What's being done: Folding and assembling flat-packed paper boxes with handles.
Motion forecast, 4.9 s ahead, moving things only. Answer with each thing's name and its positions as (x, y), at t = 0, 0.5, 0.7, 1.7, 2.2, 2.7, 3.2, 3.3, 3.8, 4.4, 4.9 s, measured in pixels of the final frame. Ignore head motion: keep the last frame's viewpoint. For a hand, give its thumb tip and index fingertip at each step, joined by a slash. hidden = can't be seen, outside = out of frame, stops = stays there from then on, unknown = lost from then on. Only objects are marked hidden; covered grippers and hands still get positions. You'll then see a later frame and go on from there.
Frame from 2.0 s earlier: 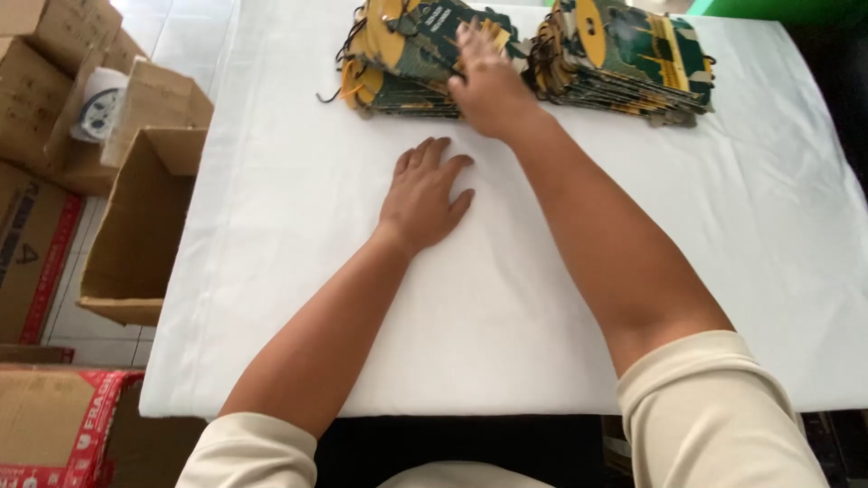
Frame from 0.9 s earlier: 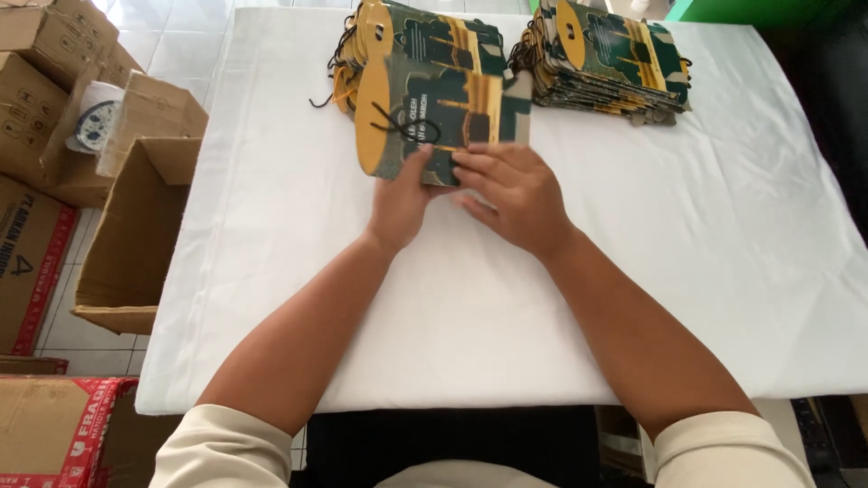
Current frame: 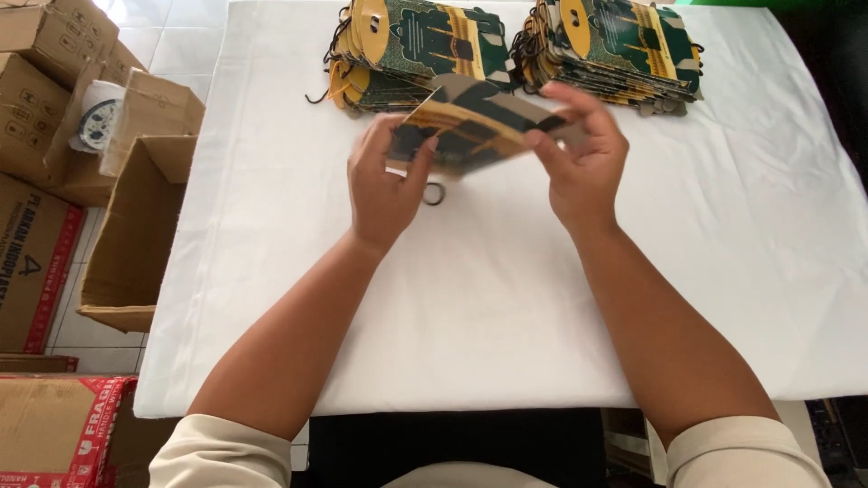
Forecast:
green and gold paper gift box with cord handle: (475, 129) (488, 131) (474, 127) (486, 155) (465, 123) (483, 129) (476, 134) (476, 135) (472, 157) stops
left hand: (429, 138)/(420, 126) (459, 156)/(440, 139) (447, 153)/(429, 141) (469, 195)/(448, 113) (474, 171)/(418, 115) (493, 197)/(441, 109) (495, 196)/(435, 114) (496, 201)/(429, 113) (445, 162)/(452, 142) (438, 170)/(449, 156) (445, 165)/(456, 161)
right hand: (529, 133)/(549, 94) (488, 157)/(519, 107) (515, 147)/(616, 107) (488, 175)/(508, 171) (490, 164)/(590, 76) (480, 185)/(514, 106) (495, 165)/(498, 115) (502, 160)/(505, 107) (497, 162)/(502, 132) (499, 159)/(474, 146) (482, 171)/(468, 146)

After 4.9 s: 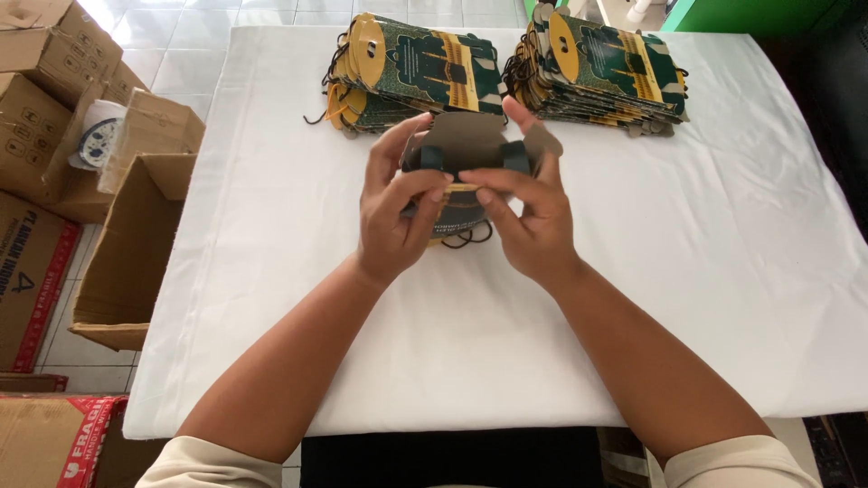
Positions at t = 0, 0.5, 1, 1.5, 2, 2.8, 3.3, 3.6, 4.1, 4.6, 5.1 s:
green and gold paper gift box with cord handle: (464, 179) (459, 175) (470, 169) (466, 173) (470, 168) (470, 167) (472, 164) (477, 172) (470, 177) (468, 175) (484, 166)
left hand: (439, 185)/(449, 181) (419, 171)/(424, 175) (466, 225)/(476, 193) (454, 208)/(454, 184) (456, 208)/(455, 197) (464, 216)/(441, 202) (425, 169)/(421, 125) (467, 215)/(460, 181) (474, 227)/(462, 198) (474, 229)/(450, 207) (453, 200)/(430, 170)
right hand: (474, 191)/(461, 167) (504, 176)/(503, 167) (467, 228)/(504, 171) (480, 205)/(477, 184) (478, 202)/(480, 191) (446, 232)/(483, 199) (510, 161)/(521, 136) (497, 191)/(483, 167) (479, 213)/(491, 196) (474, 218)/(459, 205) (563, 150)/(549, 136)

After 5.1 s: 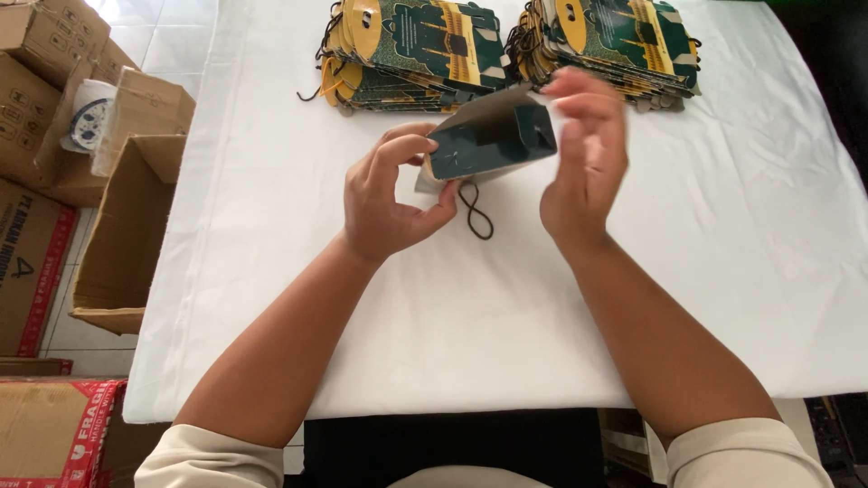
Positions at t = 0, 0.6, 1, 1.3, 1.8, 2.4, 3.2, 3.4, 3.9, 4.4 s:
green and gold paper gift box with cord handle: (486, 144) (493, 159) (494, 161) (494, 157) (493, 155) (470, 152) (466, 157) (462, 159) (446, 145) (468, 135)
left hand: (453, 181)/(428, 149) (459, 185)/(458, 160) (472, 188)/(453, 159) (472, 191)/(452, 161) (469, 186)/(455, 167) (468, 173)/(471, 150) (466, 183)/(470, 167) (464, 184)/(466, 172) (447, 163)/(452, 166) (431, 164)/(424, 132)
right hand: (570, 125)/(554, 111) (468, 183)/(488, 168) (485, 155)/(492, 159) (484, 157)/(497, 167) (483, 172)/(498, 177) (488, 165)/(485, 134) (488, 164)/(474, 144) (483, 167)/(469, 146) (471, 185)/(478, 149) (498, 163)/(516, 121)

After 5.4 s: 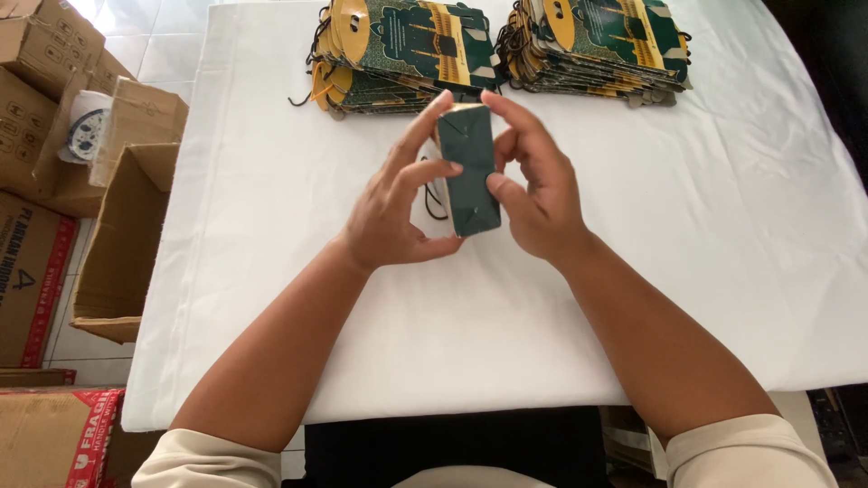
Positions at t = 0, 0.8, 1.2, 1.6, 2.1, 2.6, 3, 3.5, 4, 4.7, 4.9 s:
green and gold paper gift box with cord handle: (467, 168) (441, 145) (468, 164) (469, 164) (448, 143) (454, 159) (453, 160) (445, 142) (483, 124) (462, 159) (463, 158)
left hand: (472, 226)/(457, 170) (458, 198)/(433, 145) (475, 222)/(451, 172) (483, 225)/(459, 171) (481, 209)/(427, 138) (454, 201)/(432, 141) (451, 205)/(428, 148) (432, 163)/(412, 125) (438, 157)/(381, 85) (469, 212)/(438, 124) (468, 209)/(439, 123)
right hand: (500, 174)/(490, 102) (468, 173)/(476, 105) (466, 174)/(483, 145) (470, 159)/(492, 145) (430, 210)/(488, 108) (476, 183)/(479, 128) (476, 187)/(481, 142) (469, 170)/(508, 92) (497, 142)/(515, 109) (478, 182)/(480, 189) (481, 175)/(480, 181)

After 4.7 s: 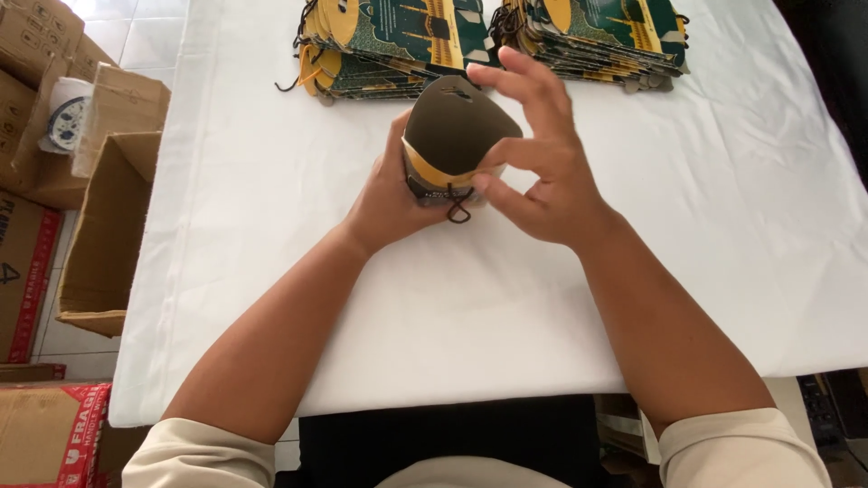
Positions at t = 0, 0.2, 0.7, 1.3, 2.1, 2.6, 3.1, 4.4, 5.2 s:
green and gold paper gift box with cord handle: (456, 146) (457, 145) (461, 146) (447, 137) (453, 150) (450, 156) (446, 165) stops
left hand: (463, 202)/(431, 111) (462, 199)/(432, 110) (465, 194)/(431, 116) (456, 194)/(418, 107) (455, 174)/(440, 130) (442, 164)/(434, 149) (427, 160)/(410, 146) (439, 162)/(440, 116) (433, 150)/(429, 151)
right hand: (472, 170)/(475, 178) (475, 164)/(475, 170) (638, 111)/(646, 111) (472, 159)/(493, 107) (475, 157)/(481, 132) (463, 167)/(464, 135) (481, 157)/(484, 122) (492, 132)/(482, 126) (470, 149)/(463, 142)

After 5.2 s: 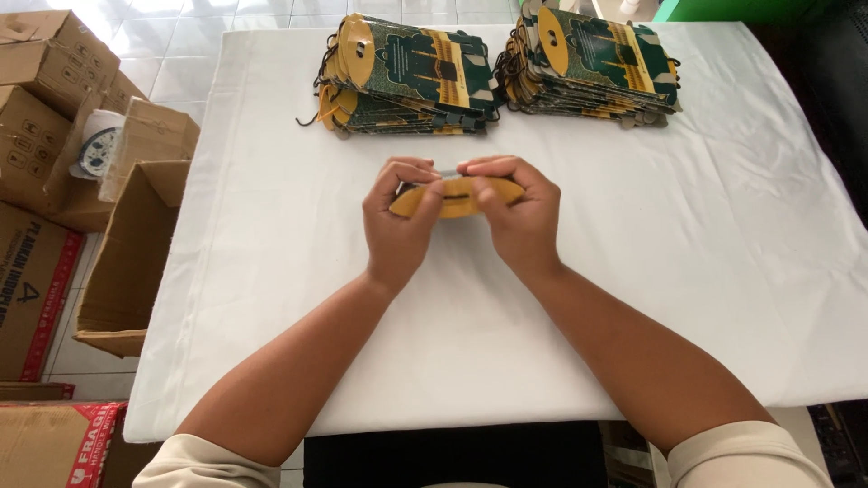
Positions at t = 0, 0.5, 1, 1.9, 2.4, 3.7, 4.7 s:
green and gold paper gift box with cord handle: (456, 197) (454, 195) (458, 183) (36, 220) hidden hidden hidden
green and gold paper gift box with cord handle: (415, 62) (415, 62) (415, 62) (415, 62) (415, 62) (486, 62) (394, 101)
left hand: (439, 180)/(435, 182) (412, 169)/(433, 187) (451, 211)/(436, 167) outside (120, 149)/(113, 140) (400, 158)/(410, 140) (419, 156)/(414, 143)
right hand: (472, 180)/(467, 174) (479, 168)/(469, 175) (496, 149)/(476, 158) (450, 226)/(448, 191) (449, 227)/(445, 201) (553, 73)/(551, 53) (461, 183)/(478, 151)

